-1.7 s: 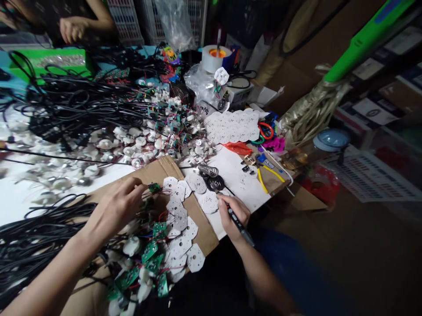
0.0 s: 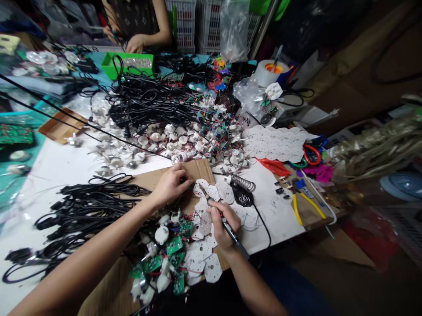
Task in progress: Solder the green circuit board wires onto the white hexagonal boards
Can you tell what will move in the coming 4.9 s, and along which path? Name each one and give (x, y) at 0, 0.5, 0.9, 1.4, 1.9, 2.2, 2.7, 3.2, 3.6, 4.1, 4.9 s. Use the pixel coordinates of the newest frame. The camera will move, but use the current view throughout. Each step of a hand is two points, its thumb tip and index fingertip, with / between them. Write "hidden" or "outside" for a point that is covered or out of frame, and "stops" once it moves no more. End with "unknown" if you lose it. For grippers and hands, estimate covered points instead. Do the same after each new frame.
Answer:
left hand: (191, 179)/(188, 181) (190, 179)/(188, 182) (189, 180)/(187, 183) (190, 180)/(187, 180) (191, 184)/(193, 187) (190, 183)/(190, 187) (191, 181)/(190, 185) (191, 182)/(189, 187) (191, 182)/(189, 187) (191, 182)/(189, 188) (166, 154)/(171, 153)

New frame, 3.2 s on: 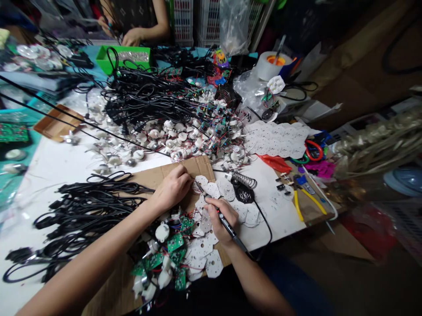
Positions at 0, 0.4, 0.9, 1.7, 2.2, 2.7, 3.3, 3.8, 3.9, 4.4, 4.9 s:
left hand: (191, 180)/(189, 184) (191, 180)/(190, 185) (191, 180)/(189, 185) (165, 151)/(170, 150) (178, 148)/(174, 149) (174, 168)/(173, 168) (190, 182)/(188, 183) stops

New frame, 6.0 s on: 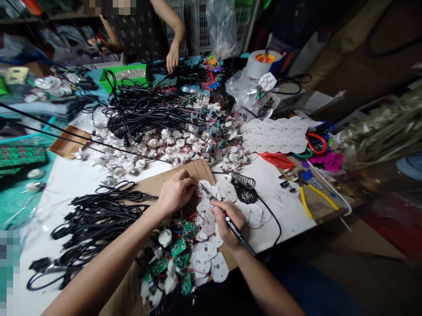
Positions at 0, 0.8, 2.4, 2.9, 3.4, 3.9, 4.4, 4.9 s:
soldering iron: (229, 221) (228, 222) (269, 201) stops
brown cardboard sheet: (166, 241) (166, 241) (166, 241) (166, 241) (166, 241) (150, 259) (119, 296) (139, 301)
green circuit board with wires: (184, 183) (184, 183) (184, 183) (184, 183) (184, 183) (184, 183) (180, 198) (183, 201)
white hexagonal board: (204, 188) (204, 188) (198, 185) (200, 184) (200, 184) (200, 184) (196, 201) (199, 203)
white hexagonal board: (215, 193) (215, 193) (215, 193) (217, 199) (215, 206) (226, 206) hidden hidden
bunch of black cords with circuit boards: (127, 231) (127, 231) (127, 231) (127, 231) (127, 231) (127, 231) (111, 254) (122, 261)
left hand: (193, 185)/(194, 187) (194, 185)/(192, 190) (189, 186)/(188, 188) (144, 208)/(142, 203) outside (135, 304)/outside outside outside
right hand: (218, 208)/(211, 203) (216, 209)/(210, 204) (242, 196)/(246, 186) (221, 203)/(211, 189) (220, 210)/(214, 196) (230, 208)/(222, 195) (221, 209)/(217, 196) (160, 201)/(165, 194)

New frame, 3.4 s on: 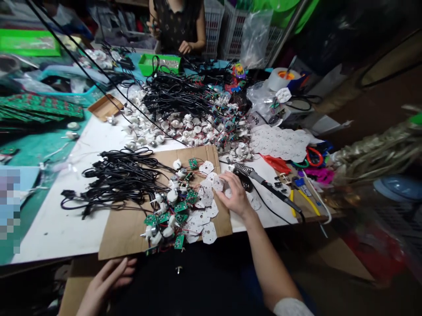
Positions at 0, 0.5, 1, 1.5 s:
brown cardboard sheet: (168, 198) (162, 203) (139, 217) (142, 238)
green circuit board with wires: (194, 164) (194, 164) (185, 175) (184, 182)
white hexagonal board: (206, 168) (206, 168) (200, 179) (200, 185)
white hexagonal board: (217, 183) (226, 187) hidden hidden
bunch of black cords with circuit boards: (144, 188) (144, 188) (127, 198) (130, 210)
left hand: (127, 260)/(123, 261) (135, 244)/(132, 255) (112, 259)/(108, 271) (91, 273)/(106, 265)
right hand: (220, 189)/(218, 176) (228, 190)/(224, 177) (220, 190)/(219, 179) (171, 171)/(175, 168)

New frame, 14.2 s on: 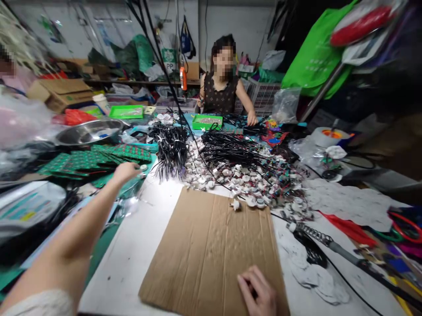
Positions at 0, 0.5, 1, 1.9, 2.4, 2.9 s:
large bundle of black cords: (234, 149) (234, 149) (234, 149) (226, 147) (229, 140) (225, 145)
right hand: (240, 275)/(242, 288) (240, 271)/(241, 285) (240, 273)/(240, 286) (232, 166)/(232, 150) (242, 150)/(239, 138) (238, 162)/(235, 145)

